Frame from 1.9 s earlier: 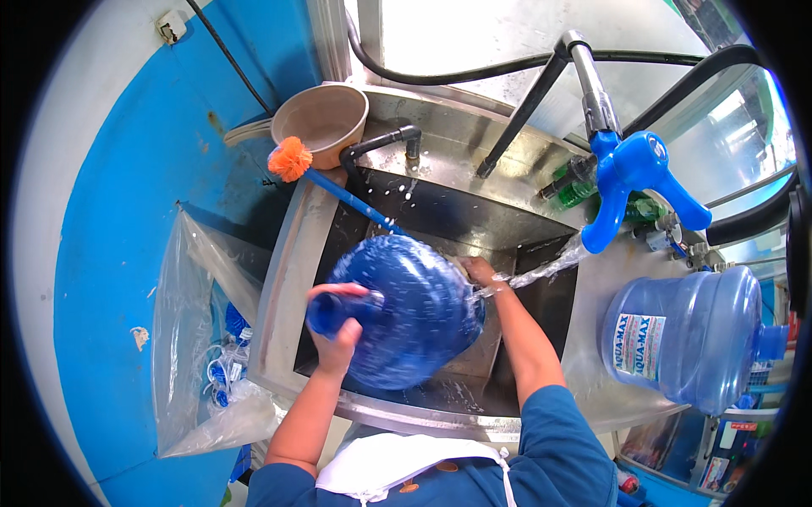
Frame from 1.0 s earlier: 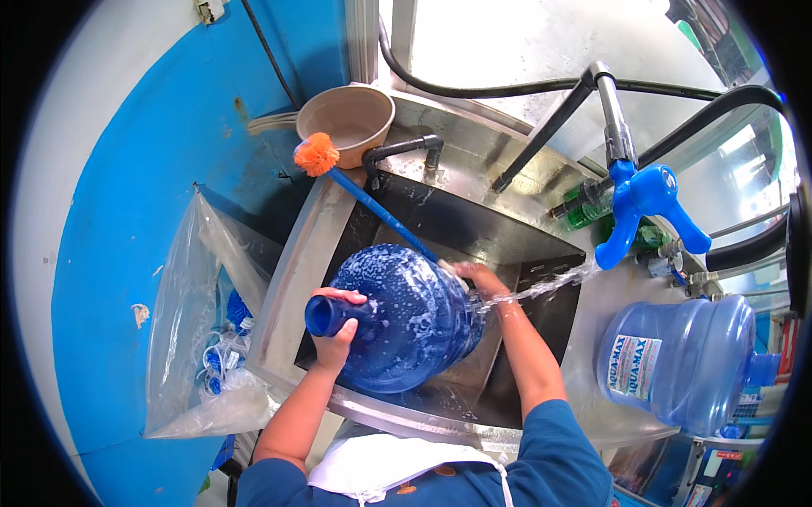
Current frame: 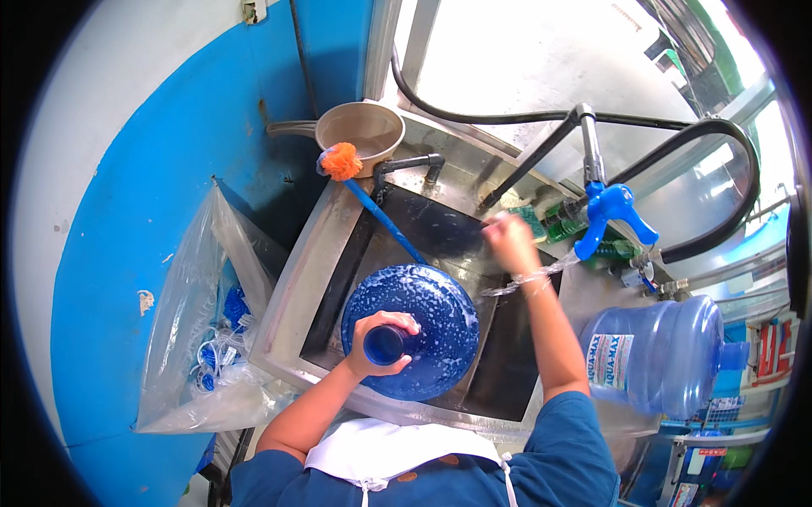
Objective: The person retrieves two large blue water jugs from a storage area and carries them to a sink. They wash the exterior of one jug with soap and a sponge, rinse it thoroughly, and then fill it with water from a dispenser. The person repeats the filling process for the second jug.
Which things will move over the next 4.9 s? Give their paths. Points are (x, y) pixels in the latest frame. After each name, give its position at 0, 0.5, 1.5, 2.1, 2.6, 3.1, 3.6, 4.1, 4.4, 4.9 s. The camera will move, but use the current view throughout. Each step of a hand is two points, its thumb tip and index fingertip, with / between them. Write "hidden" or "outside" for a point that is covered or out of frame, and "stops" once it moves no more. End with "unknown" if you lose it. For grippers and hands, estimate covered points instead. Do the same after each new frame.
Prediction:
dark blue water jug: (411, 330) (470, 322) (470, 335) (484, 332) (505, 328) (490, 303) (476, 313) (473, 327) (479, 336) (485, 336)
long blue brush with orange bristles: (378, 213) (378, 213) (384, 219) (449, 135) (698, 379) (666, 377) (604, 364) (596, 373) (603, 396) (604, 413)
left hand: (410, 356)/(404, 327) (510, 322)/(508, 280) (392, 224)/(379, 217) (458, 146)/(448, 141) (626, 361)/(627, 329) (545, 303)/(553, 278) (516, 329)/(512, 277) (539, 343)/(547, 305) (553, 363)/(566, 332) (554, 360)/(564, 333)
right hand: (485, 237)/(486, 229) (653, 230)/(619, 191) (519, 339)/(533, 324) (522, 292)/(531, 280) (544, 340)/(523, 293) (649, 413)/(653, 401) (602, 420)/(613, 404) (619, 445)/(624, 429) (621, 461)/(627, 449) (608, 469)/(612, 454)

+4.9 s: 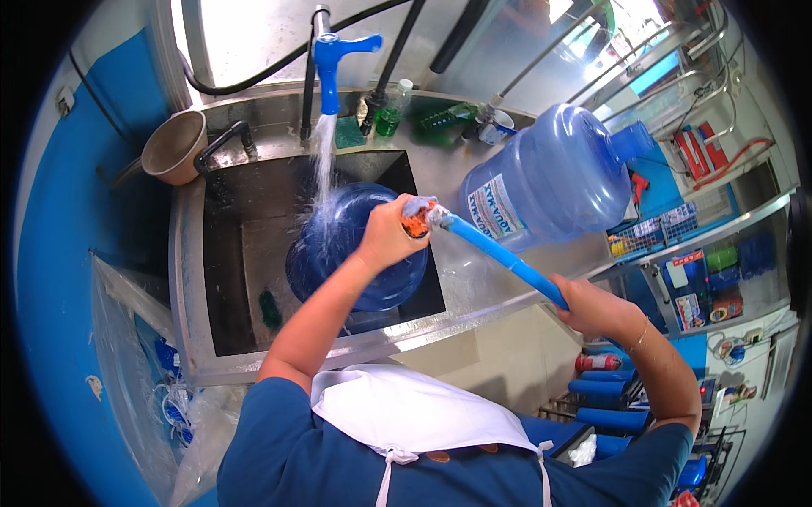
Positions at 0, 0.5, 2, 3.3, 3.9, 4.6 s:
dark blue water jug: (355, 250) (361, 264) (325, 238) (324, 245) (323, 245) (317, 247)
long blue brush with orange bristles: (501, 256) (562, 247) (331, 146) (334, 139) (371, 137) (362, 144)
blue faucet handle: (353, 46) (353, 46) (356, 48) (379, 41) stops
left hand: (423, 234)/(418, 204) (432, 282)/(441, 254) (347, 202)/(337, 177) (354, 226)/(355, 194) (374, 216)/(365, 185) (374, 217)/(368, 187)
right hand: (556, 312)/(551, 296) (486, 268)/(483, 263) (354, 90)/(352, 66) (286, 122)/(297, 138) (331, 116)/(346, 146) (318, 115)/(336, 152)

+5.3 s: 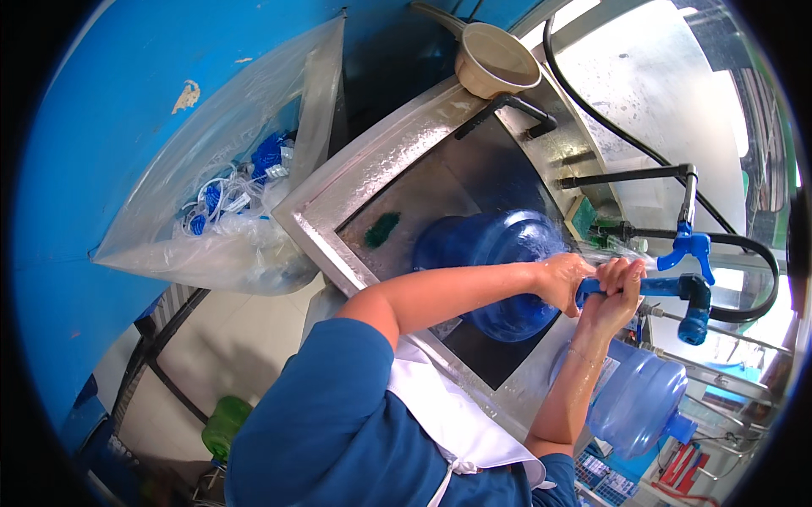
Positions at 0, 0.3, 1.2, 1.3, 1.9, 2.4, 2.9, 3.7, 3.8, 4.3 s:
long blue brush with orange bristles: (622, 286) (622, 284) (619, 276) (621, 289) (617, 271) (620, 245) (627, 253) (628, 281) (625, 274) (621, 293)
left hand: (571, 313)/(590, 288) (564, 307)/(584, 290) (552, 312)/(573, 287) (552, 310)/(573, 287) (548, 297)/(566, 277) (549, 300)/(567, 281) (556, 300)/(570, 277) (562, 318)/(584, 286) (577, 307)/(588, 273) (574, 317)/(581, 277)
right hand: (643, 262)/(622, 287) (640, 261)/(624, 284) (634, 258)/(615, 278) (636, 265)/(615, 282) (621, 237)/(608, 265) (621, 218)/(614, 248) (633, 234)/(618, 256) (631, 259)/(617, 281) (645, 255)/(626, 277) (643, 281)/(622, 295)

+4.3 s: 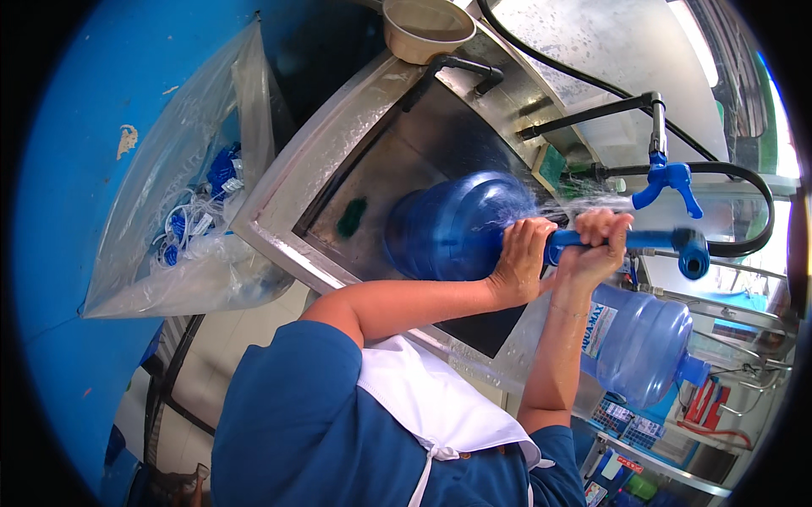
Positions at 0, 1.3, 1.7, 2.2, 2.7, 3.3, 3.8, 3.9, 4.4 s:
dark blue water jug: (463, 231) (479, 232) (469, 232) (469, 231) (468, 228) (463, 231) (467, 239) (469, 237) (479, 229)
long blue brush with orange bristles: (603, 238) (628, 256) (626, 250) (623, 239) (621, 254) (626, 249) (635, 266) (644, 300) (619, 337)
left hand: (556, 271)/(555, 229) (554, 265)/(567, 242) (566, 271)/(572, 224) (562, 270)/(571, 222) (560, 260)/(566, 243) (549, 261)/(553, 209) (552, 268)/(570, 232) (550, 263)/(569, 223) (535, 243)/(553, 217)
right hand: (623, 223)/(602, 241) (629, 241)/(600, 258) (639, 232)/(614, 250) (630, 221)/(605, 239) (623, 220)/(602, 236) (710, 241)/(681, 253) (729, 282)/(695, 291) (719, 371)/(697, 357) (615, 302)/(587, 314)

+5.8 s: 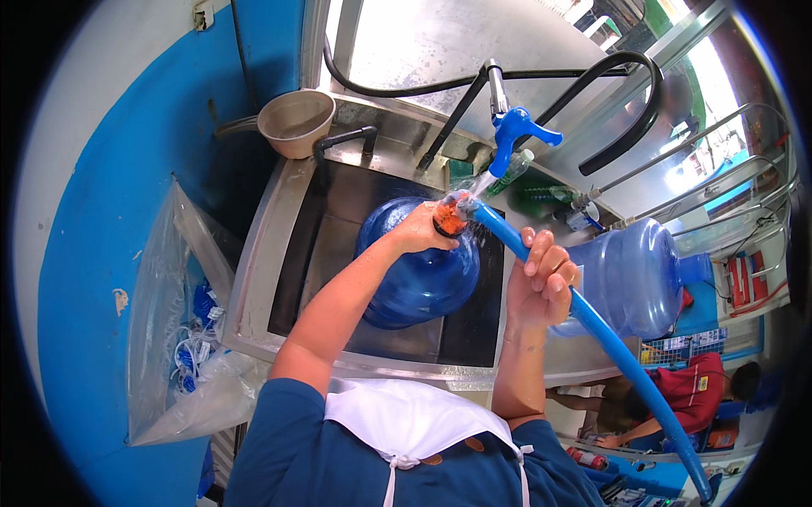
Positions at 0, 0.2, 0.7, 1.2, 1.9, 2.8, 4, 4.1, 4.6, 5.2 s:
dark blue water jug: (416, 262) (416, 264) (419, 265) (416, 272) (423, 266) (422, 265) (488, 241) (488, 238) (452, 244) (380, 257)
long blue brush with orange bristles: (577, 304) (581, 308) (591, 318) (494, 215) (343, 215) (311, 213) stops
left hand: (465, 249)/(464, 226) (464, 244)/(459, 223) (467, 248)/(463, 216) (468, 230)/(452, 210) (471, 247)/(460, 219) (454, 238)/(443, 212) (386, 253)/(403, 256) (386, 242)/(402, 244) (367, 251)/(376, 258) (348, 239)/(329, 210)
right hand: (556, 279)/(548, 297) (559, 281)/(551, 297) (573, 308)/(564, 314) (401, 201)/(405, 215) (334, 183)/(331, 194) (535, 147)/(543, 118) (585, 252)/(583, 229) (579, 243)/(578, 224) (524, 253)/(532, 234) (309, 108)/(290, 52)

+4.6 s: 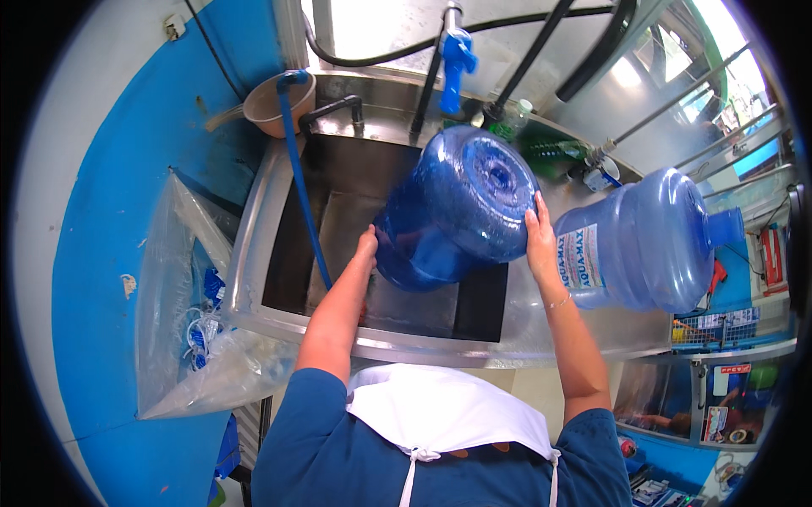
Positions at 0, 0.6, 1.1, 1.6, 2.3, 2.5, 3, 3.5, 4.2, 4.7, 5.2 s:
dark blue water jug: (454, 209) (361, 225) (346, 237) (348, 234) (388, 205) (404, 205) (418, 206) (457, 227) (435, 206) (435, 206) (405, 197)
light blue Aqua-Max water jug: (637, 243) (637, 243) (637, 243) (637, 243) (637, 243) (637, 243) (664, 251) (675, 261) stops
left hand: (371, 223)/(383, 231) (339, 210)/(322, 183) (343, 231)/(321, 203) (340, 231)/(319, 202) (343, 168)/(331, 153) (368, 157)/(352, 143) (384, 158)/(376, 142) (434, 230)/(430, 200) (326, 197)/(336, 183) (359, 194)/(364, 168) (336, 172)/(336, 157)
right hand: (528, 212)/(538, 192) (248, 83)/(226, 41) unknown

